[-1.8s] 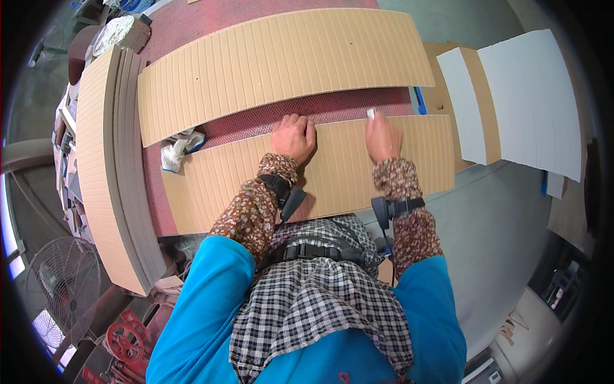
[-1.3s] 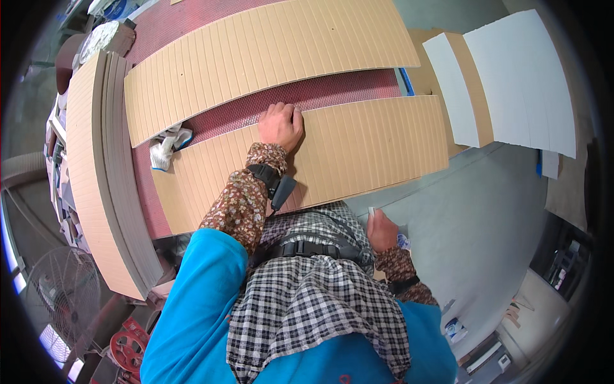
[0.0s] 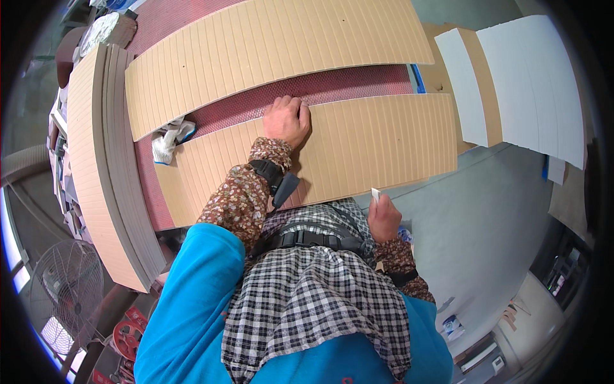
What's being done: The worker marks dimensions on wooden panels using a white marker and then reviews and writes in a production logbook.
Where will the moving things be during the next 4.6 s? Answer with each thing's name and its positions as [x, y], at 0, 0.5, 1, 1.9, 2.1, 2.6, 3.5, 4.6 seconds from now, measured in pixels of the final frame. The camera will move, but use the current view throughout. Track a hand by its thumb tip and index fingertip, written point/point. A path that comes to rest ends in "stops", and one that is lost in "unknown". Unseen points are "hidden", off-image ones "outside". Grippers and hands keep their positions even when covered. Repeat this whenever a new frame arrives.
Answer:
small white marker block: [375, 194] [365, 119] [370, 138] [368, 197] [366, 174] [353, 90] [362, 199] [356, 137]
right hand: [372, 200]/[379, 203] [364, 126]/[371, 128] [369, 145]/[376, 145] [365, 201]/[372, 204] [364, 179]/[370, 181] [353, 99]/[360, 102] [358, 203]/[365, 207] [354, 144]/[361, 146]

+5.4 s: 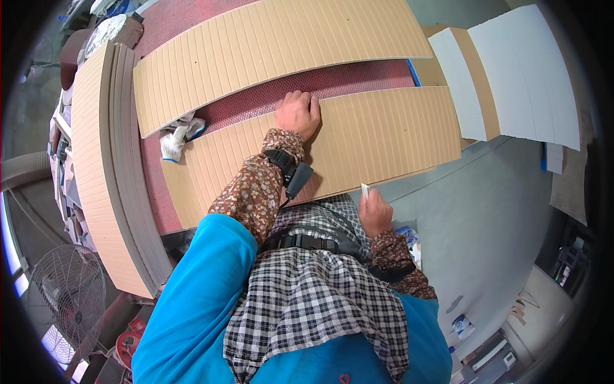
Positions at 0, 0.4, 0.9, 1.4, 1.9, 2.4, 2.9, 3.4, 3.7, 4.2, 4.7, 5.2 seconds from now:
small white marker block: [365, 190] [357, 155] [343, 89] [363, 202] [358, 193] [340, 115] [345, 132] [356, 201] [350, 195] [331, 131] [330, 105] [352, 209]
right hand: [361, 196]/[369, 199] [356, 162]/[364, 164] [343, 96]/[351, 98] [362, 207]/[368, 209] [354, 199]/[362, 201] [340, 122]/[348, 125] [346, 139]/[353, 141] [353, 208]/[360, 210] [347, 202]/[355, 203] [329, 139]/[334, 140] [330, 112]/[338, 115] [351, 220]/[357, 218]

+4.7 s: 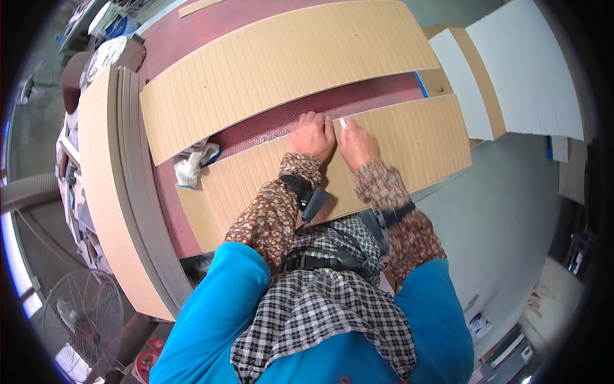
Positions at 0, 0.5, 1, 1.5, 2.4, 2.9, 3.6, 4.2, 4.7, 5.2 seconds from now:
small white marker block: [342, 123] [368, 223] [349, 157] [348, 173] [343, 168] stops
wide handwritten paper sheet: hidden hidden hidden hidden hidden hidden [224, 184] [239, 206] [250, 222] [256, 234]
left hand: [328, 117]/[322, 122] [327, 115]/[322, 119] [304, 169]/[298, 147] [292, 235]/[292, 226] [255, 187]/[253, 188] [246, 174]/[248, 174] [229, 190]/[234, 188] [251, 175]/[241, 171] [255, 228]/[255, 224] [257, 249]/[257, 235]
right hand: [342, 129]/[350, 131] [368, 233]/[374, 231] [345, 163]/[354, 166] [340, 184]/[351, 164] [386, 135]/[389, 121] [302, 211]/[304, 204] [257, 157]/[255, 164] [288, 179]/[284, 188] [274, 187]/[271, 196] [261, 204]/[259, 212]

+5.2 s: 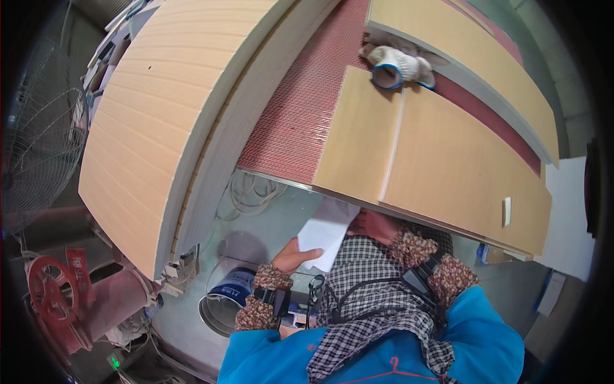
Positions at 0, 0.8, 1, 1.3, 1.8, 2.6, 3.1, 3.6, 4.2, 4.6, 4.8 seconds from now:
wide handwritten paper sheet: [326, 233] [385, 246] [392, 245] [401, 231] [388, 246] [372, 245] [371, 211] [361, 213] [369, 221] stops
narrow folded handwritten paper: hidden [376, 278] [381, 273] [386, 264] [396, 259] [412, 251] [403, 244] [394, 247] [397, 243] [401, 240] [408, 240]
left hand: [320, 252]/[323, 235] [386, 280]/[375, 258] [397, 273]/[380, 225] [387, 252]/[382, 223] [373, 255]/[380, 242] [355, 241]/[358, 234] [354, 263]/[361, 251] [367, 225]/[372, 221] [362, 235]/[364, 218] [362, 231]/[364, 220] [363, 223]/[364, 219]
right hand: [363, 202]/[345, 210] [393, 232]/[386, 225] [392, 234]/[392, 220] [397, 231]/[401, 218] [408, 222]/[406, 210] [413, 228]/[407, 215] [410, 226]/[401, 221] [400, 233]/[394, 224] [400, 232]/[397, 219] [405, 221]/[400, 212] [406, 221]/[400, 212]

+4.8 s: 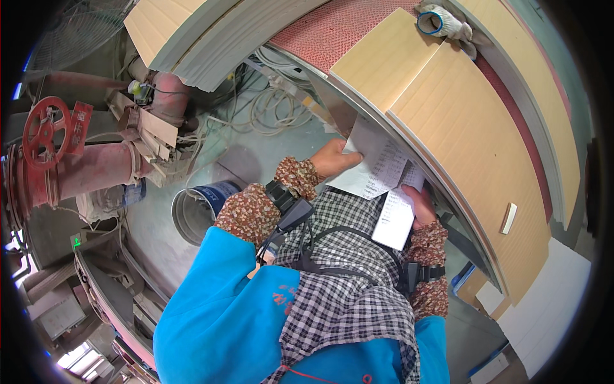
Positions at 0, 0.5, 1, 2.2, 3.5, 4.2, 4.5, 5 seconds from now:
right hand: [404, 187]/[402, 178] [409, 197]/[402, 192] [401, 201]/[397, 191] [399, 202]/[395, 193] [397, 204]/[392, 194] [399, 203]/[395, 192] stops

